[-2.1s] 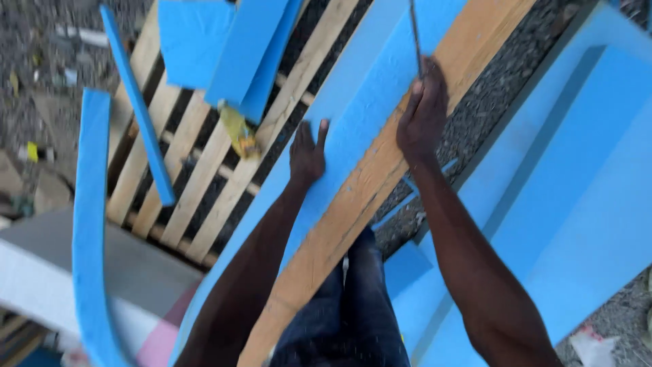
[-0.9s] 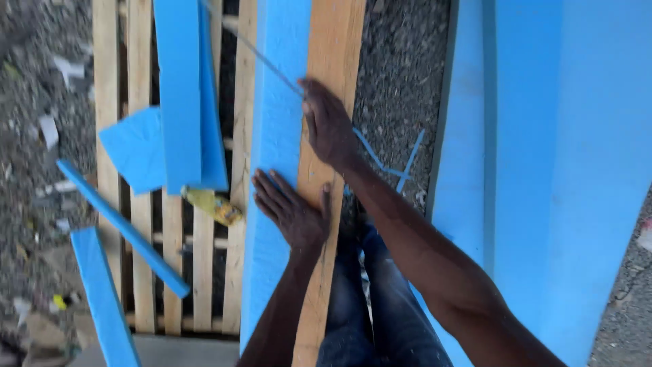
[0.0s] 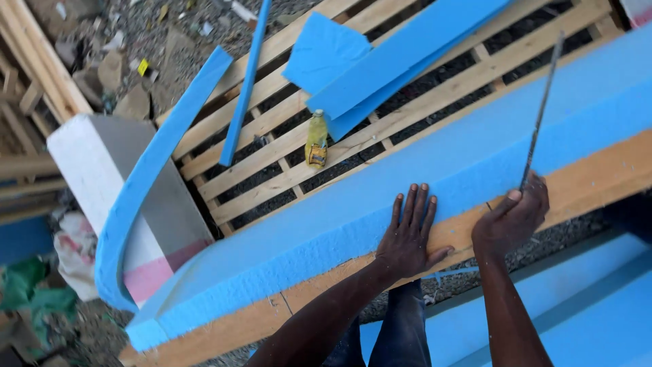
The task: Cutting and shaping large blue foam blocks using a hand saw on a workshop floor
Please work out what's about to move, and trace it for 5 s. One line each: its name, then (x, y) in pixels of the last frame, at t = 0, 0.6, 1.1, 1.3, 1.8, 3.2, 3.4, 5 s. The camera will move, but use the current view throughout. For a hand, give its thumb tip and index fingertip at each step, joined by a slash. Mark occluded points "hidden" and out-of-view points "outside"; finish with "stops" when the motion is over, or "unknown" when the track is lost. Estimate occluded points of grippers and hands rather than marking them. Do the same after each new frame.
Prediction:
thin metal saw blade: (542, 110) (528, 115) (516, 122) (515, 126) (531, 114) outside outside hidden
long thick blue foam block: (581, 321) (581, 321) (581, 321) (581, 321) (581, 321) (581, 321) (581, 321) outside
left hand: (455, 252)/(435, 199) (453, 254)/(432, 202) (450, 255)/(431, 204) (426, 248)/(405, 205) (380, 252)/(350, 216) unknown
right hand: (518, 194)/(529, 176) (503, 198)/(516, 184) (500, 200)/(504, 192) (495, 197)/(503, 194) (505, 189)/(512, 185) outside outside outside

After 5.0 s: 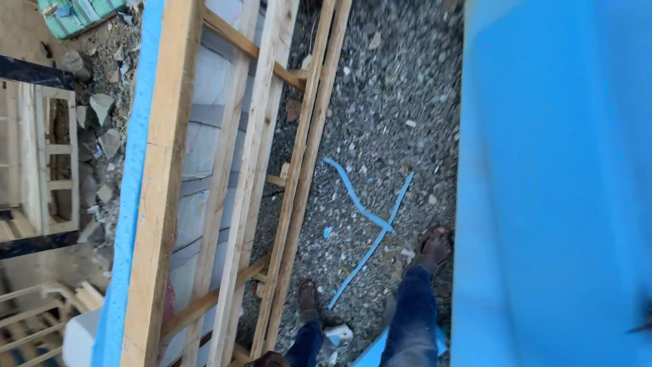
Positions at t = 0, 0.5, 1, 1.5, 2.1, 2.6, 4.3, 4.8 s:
thin metal saw blade: hidden (523, 236) (482, 237) (36, 158) outside outside (15, 359) outside
long thick blue foam block: (555, 204) (507, 243) (490, 252) (84, 141) outside outside outside outside
right hand: (631, 288)/(624, 297) (508, 277)/(542, 269) (481, 290)/(524, 294) (116, 278)/(157, 218) outside outside outside outside

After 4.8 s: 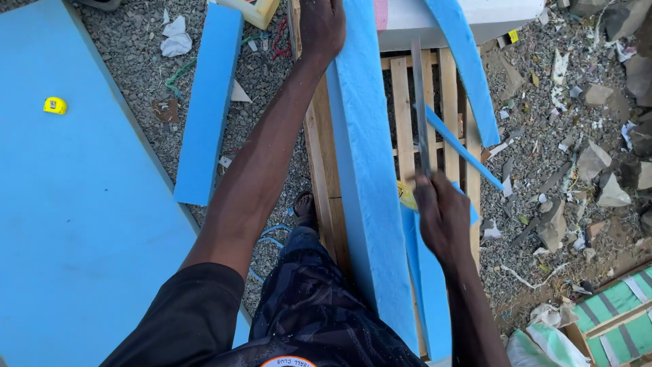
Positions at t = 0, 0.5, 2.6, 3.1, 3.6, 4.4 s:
thin metal saw blade: (420, 107) hidden outside (357, 31) (372, 92) (378, 138)
long thick blue foam block: (371, 184) (371, 169) hidden hidden hidden (380, 210)
right hand: (418, 181)/(420, 200) outside (361, 35)/(356, 8) (369, 70)/(363, 42) (378, 126)/(378, 98) (385, 169)/(385, 145)

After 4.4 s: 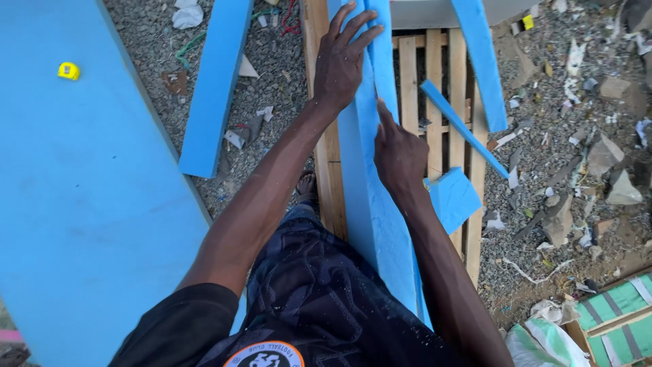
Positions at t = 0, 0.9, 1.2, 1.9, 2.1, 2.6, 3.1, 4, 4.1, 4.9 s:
thin metal saw blade: (376, 92) (372, 140) (370, 138) (382, 223) (380, 225) (378, 239) (380, 266) (374, 307) (374, 304) (382, 318)
long thick blue foam block: (375, 168) (367, 190) (366, 208) (372, 211) (374, 220) (366, 227) (372, 242) (365, 299) (369, 301) (374, 306)
left hand: (359, 39)/(384, 23) (369, 132)/(386, 122) (370, 134)/(387, 124) (368, 136)/(390, 131) (382, 180)/(383, 177) (369, 215)/(385, 208) (366, 215)/(388, 212) (370, 287)/(375, 285) (368, 285)/(376, 283) (369, 272)/(390, 272)
right hand: (382, 124)/(382, 99) (375, 172)/(374, 148) (376, 171)/(374, 150) (386, 255)/(385, 236) (384, 258)/(381, 239) (385, 273)/(379, 252) (384, 301)/(380, 282) (380, 346)/(373, 329) (382, 339)/(373, 322) (387, 343)/(383, 333)

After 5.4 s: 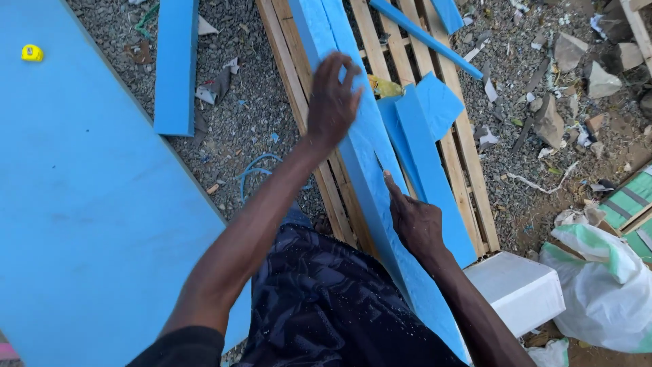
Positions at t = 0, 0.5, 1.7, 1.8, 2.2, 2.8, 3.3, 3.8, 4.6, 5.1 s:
thin metal saw blade: (379, 162) (374, 145) (403, 243) (407, 243) (399, 223) (415, 255) (435, 327) (429, 313) outside outside
long thick blue foam block: (359, 127) (364, 134) (384, 213) (392, 222) (391, 225) (396, 233) (398, 256) (402, 273) (425, 302) (424, 313)
left hand: (361, 86)/(357, 73) (369, 139)/(374, 136) (371, 151)/(377, 146) (393, 189)/(392, 189) (393, 215)/(403, 209) (387, 213)/(407, 207) (421, 260)/(421, 260) (427, 306)/(436, 300) (425, 291)/(444, 292) outside
right hand: (394, 202)/(386, 178) (389, 181)/(377, 159) (418, 275)/(410, 257) (420, 276)/(411, 258) (411, 249)/(404, 235) (428, 286)/(421, 271) (449, 362)/(444, 344) (443, 341)/(431, 323) outside outside

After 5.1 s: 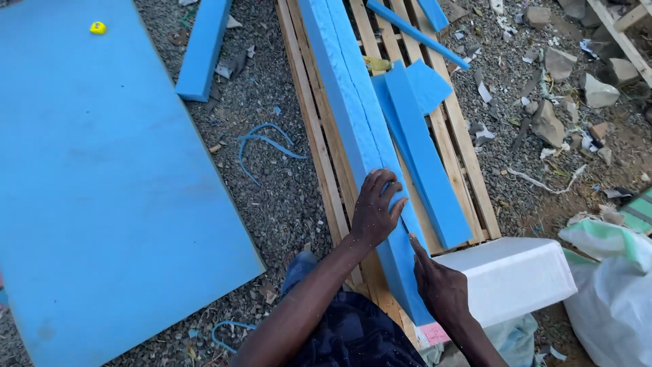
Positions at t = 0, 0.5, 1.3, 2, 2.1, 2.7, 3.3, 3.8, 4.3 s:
thin metal saw blade: (404, 225) (418, 250) (415, 261) (426, 322) (424, 327) (432, 316) (434, 325) (430, 334) (424, 328)
long thick blue foam block: (357, 117) (371, 141) (373, 149) (379, 145) (377, 150) (384, 161) (389, 178) (392, 180) (396, 174)
left hand: (407, 198)/(402, 191) (398, 200)/(410, 192) (393, 198)/(413, 188) (389, 201)/(415, 195) (395, 212)/(403, 206) (413, 245)/(426, 241) (412, 246)/(435, 237) (405, 244)/(438, 239) (394, 239)/(441, 240)
right hand: (420, 260)/(407, 237) (434, 285)/(419, 260) (423, 301)/(425, 276) (434, 364)/(435, 337) (431, 363)/(435, 338) (438, 334)/(439, 335) (436, 347)/(440, 350) (434, 361)/(436, 361) (430, 355)/(432, 357)

